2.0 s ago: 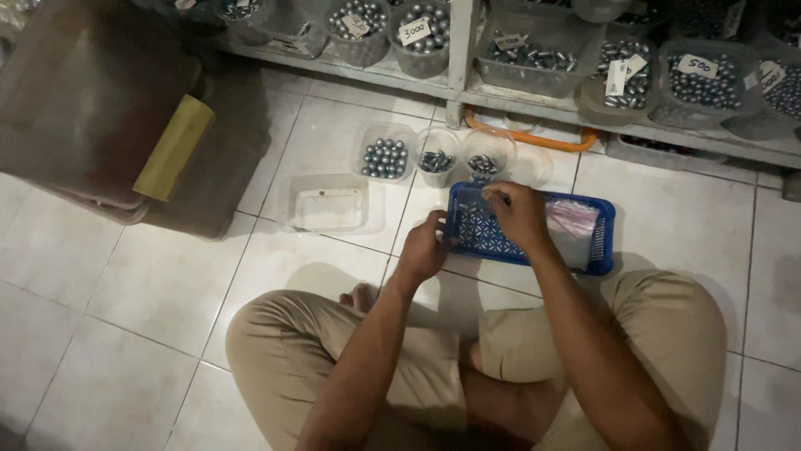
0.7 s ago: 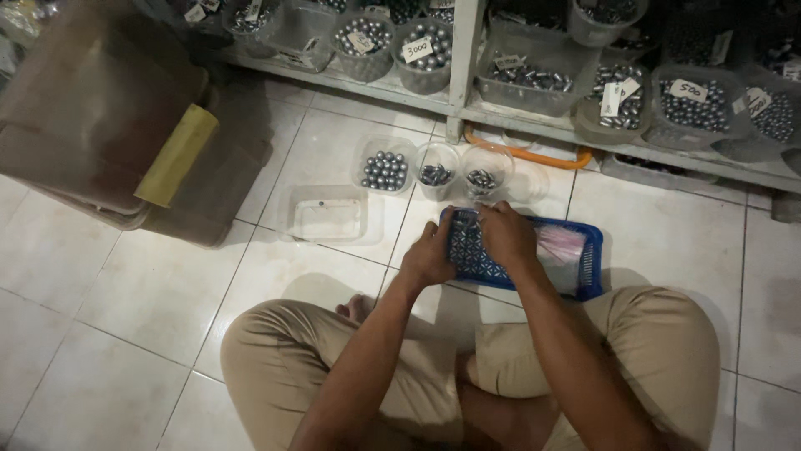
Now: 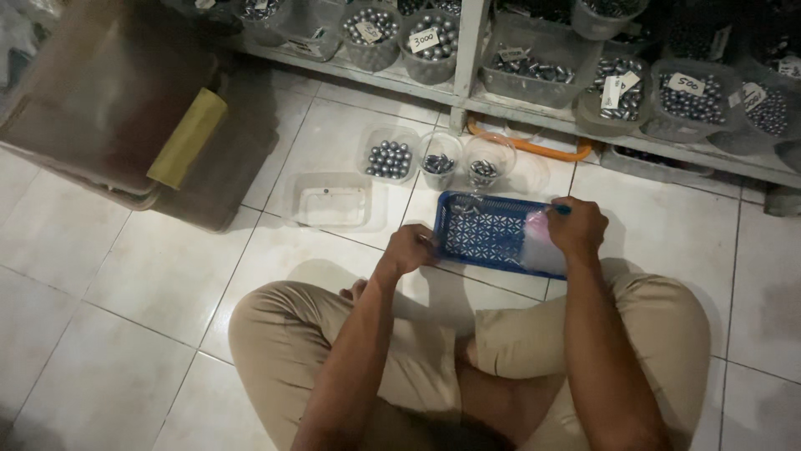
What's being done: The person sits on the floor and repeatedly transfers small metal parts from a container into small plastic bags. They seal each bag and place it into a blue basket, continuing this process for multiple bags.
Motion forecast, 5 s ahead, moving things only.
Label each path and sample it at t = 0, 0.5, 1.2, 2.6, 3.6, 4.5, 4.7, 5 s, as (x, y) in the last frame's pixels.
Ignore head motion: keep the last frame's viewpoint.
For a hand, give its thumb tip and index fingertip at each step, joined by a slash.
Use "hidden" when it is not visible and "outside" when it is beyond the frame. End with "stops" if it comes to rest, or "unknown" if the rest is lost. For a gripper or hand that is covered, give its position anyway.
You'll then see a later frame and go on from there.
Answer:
small clear zip bag: hidden (536, 229) (520, 236) (465, 220) (467, 236) stops
left hand: (437, 252)/(438, 238) (435, 256)/(431, 248) (464, 249)/(464, 233) (454, 235)/(451, 224) (480, 257)/(470, 202) (481, 246)/(467, 214) (485, 247)/(472, 215) (482, 248)/(467, 210)
right hand: (552, 213)/(554, 204) (530, 246)/(546, 223) (536, 225)/(532, 205) (467, 225)/(470, 208) (470, 244)/(464, 226) (474, 234)/(467, 237) (477, 239)/(467, 241) (478, 251)/(470, 236)

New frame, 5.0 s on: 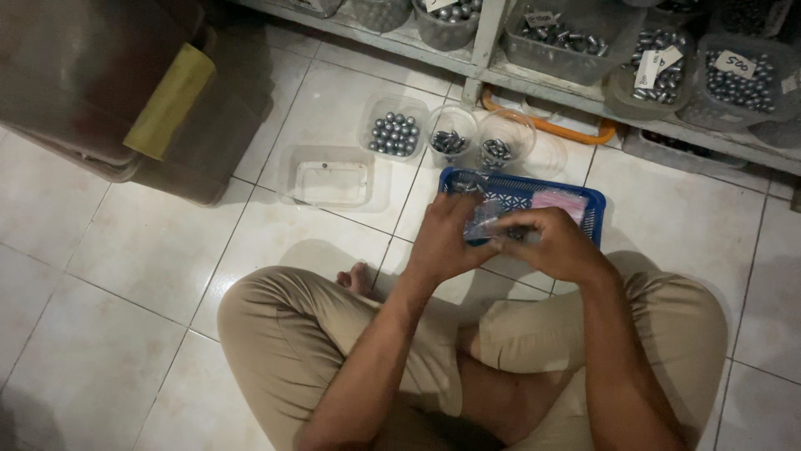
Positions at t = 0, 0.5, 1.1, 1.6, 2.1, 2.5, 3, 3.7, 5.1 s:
small clear zip bag: (483, 222) (477, 218) (461, 208) (420, 169) (419, 166) (422, 168) (434, 168) (444, 175) (416, 171)
left hand: (500, 241)/(486, 198) (501, 235)/(482, 200) (479, 213)/(469, 192) (444, 164)/(425, 150) (445, 161)/(422, 144) (447, 164)/(425, 145) (453, 174)/(430, 149) (464, 180)/(444, 149) (445, 177)/(415, 164)
right hand: (496, 245)/(487, 228) (493, 234)/(485, 227) (471, 227)/(468, 203) (480, 132)/(465, 123) (443, 127)/(447, 133) (448, 131)/(452, 135) (459, 133)/(457, 118) (471, 171)/(469, 157) (476, 128)/(460, 119)

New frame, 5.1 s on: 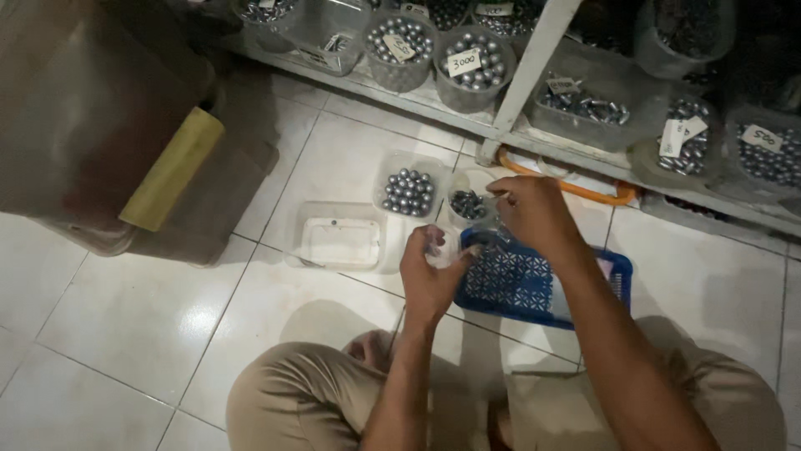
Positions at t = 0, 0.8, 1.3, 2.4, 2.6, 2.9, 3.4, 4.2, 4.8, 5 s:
small clear zip bag: (442, 247) (445, 245) (446, 245) (454, 247) (459, 248) (472, 252) (477, 263) (443, 248) stops
left hand: (473, 254)/(440, 239) (479, 247)/(445, 235) (478, 247)/(446, 237) (482, 254)/(449, 238) (483, 255)/(453, 239) (494, 262)/(466, 248) (505, 273)/(477, 251) (478, 249)/(446, 232) stops
right hand: (505, 202)/(487, 191) (466, 207)/(465, 202) (462, 204)/(463, 204) (484, 205)/(479, 187) (502, 222)/(496, 204) (495, 252)/(492, 236) (499, 269)/(484, 256) (529, 217)/(513, 201) (470, 201)/(466, 197) (465, 201)/(464, 200)

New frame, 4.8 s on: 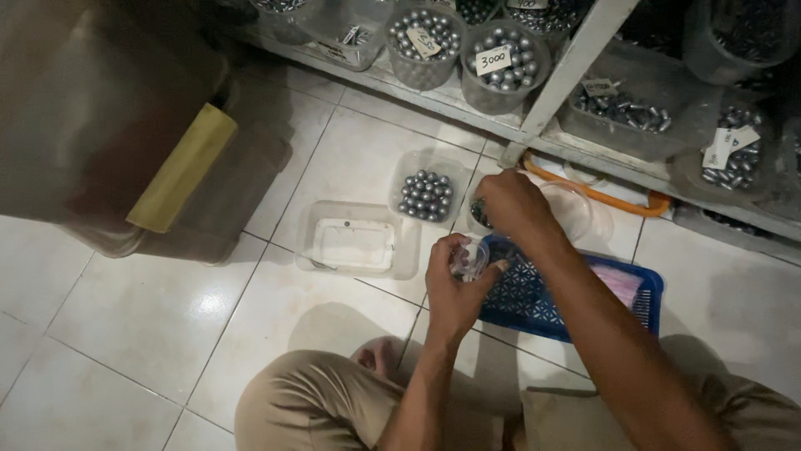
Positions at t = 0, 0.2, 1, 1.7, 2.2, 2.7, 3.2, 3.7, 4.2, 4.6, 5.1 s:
small clear zip bag: (469, 259) (469, 260) (476, 262) (489, 273) (496, 284) (495, 275) (469, 262) (468, 261) (469, 260) (471, 262) (487, 267)
left hand: (503, 264)/(468, 242) (503, 261)/(466, 243) (505, 265)/(470, 244) (514, 278)/(488, 254) (529, 287)/(505, 263) (526, 284)/(503, 263) (509, 272)/(471, 242) (503, 269)/(467, 242) (502, 266)/(467, 243) (503, 266)/(469, 244) (515, 274)/(482, 247)
right hand: (492, 209)/(487, 204) (487, 208)/(486, 207) (512, 227)/(494, 210) (514, 278)/(507, 260) (513, 289)/(503, 272) (530, 277)/(520, 256) (554, 234)/(538, 215) (499, 207)/(496, 210) (492, 200)/(494, 205) (493, 199)/(482, 181) (531, 239)/(526, 226)

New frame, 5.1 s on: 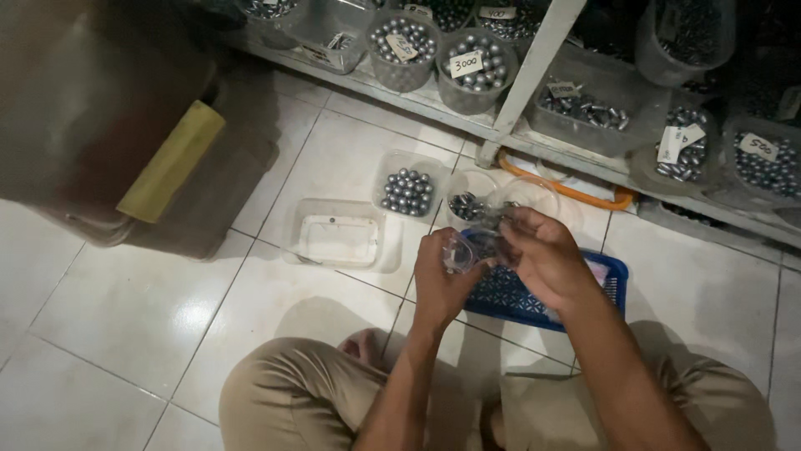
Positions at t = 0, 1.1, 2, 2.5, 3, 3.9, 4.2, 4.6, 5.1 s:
small clear zip bag: (462, 253) (484, 269) (485, 269) (447, 250) (436, 245) (439, 243) (440, 243) (454, 247) (453, 251)
left hand: (488, 258)/(457, 234) (506, 276)/(488, 250) (513, 293)/(491, 253) (475, 247)/(455, 244) (468, 241)/(444, 244) (470, 246)/(447, 245) (472, 247)/(444, 244) (471, 251)/(447, 240) (477, 260)/(452, 245)
right hand: (501, 224)/(497, 214) (500, 272)/(488, 259) (501, 276)/(494, 259) (528, 250)/(524, 229) (480, 200)/(470, 188) (461, 206)/(457, 209) (457, 196)/(451, 193) (502, 202)/(501, 199) (522, 232)/(514, 222)

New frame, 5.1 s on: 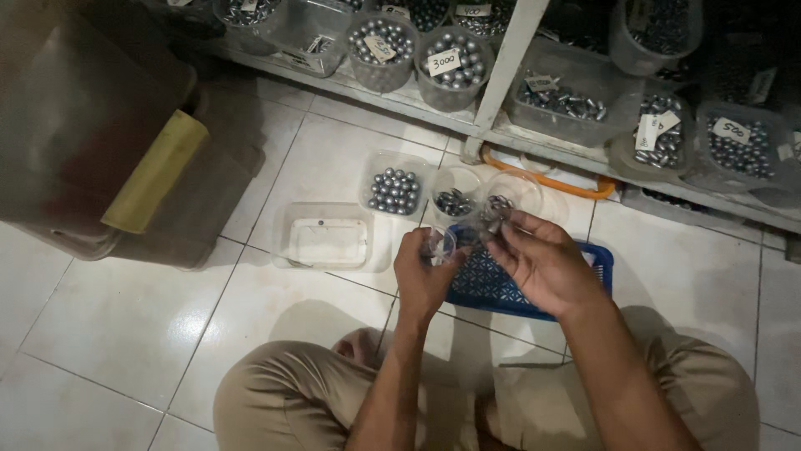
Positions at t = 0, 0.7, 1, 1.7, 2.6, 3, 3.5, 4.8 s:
small clear zip bag: (439, 247) (466, 254) (483, 269) (493, 269) (514, 265) (516, 251) (514, 260) (513, 266)
left hand: (463, 254)/(438, 241) (485, 261)/(464, 248) (505, 280)/(486, 256) (514, 288)/(493, 259) (520, 297)/(507, 271) (508, 275)/(514, 260) (517, 297)/(519, 272) (526, 300)/(515, 276)
right hand: (503, 224)/(496, 215) (494, 271)/(500, 251) (503, 276)/(495, 259) (502, 280)/(499, 269) (553, 257)/(536, 251) (539, 278)/(546, 223) (531, 257)/(526, 260) (543, 241)/(539, 240)

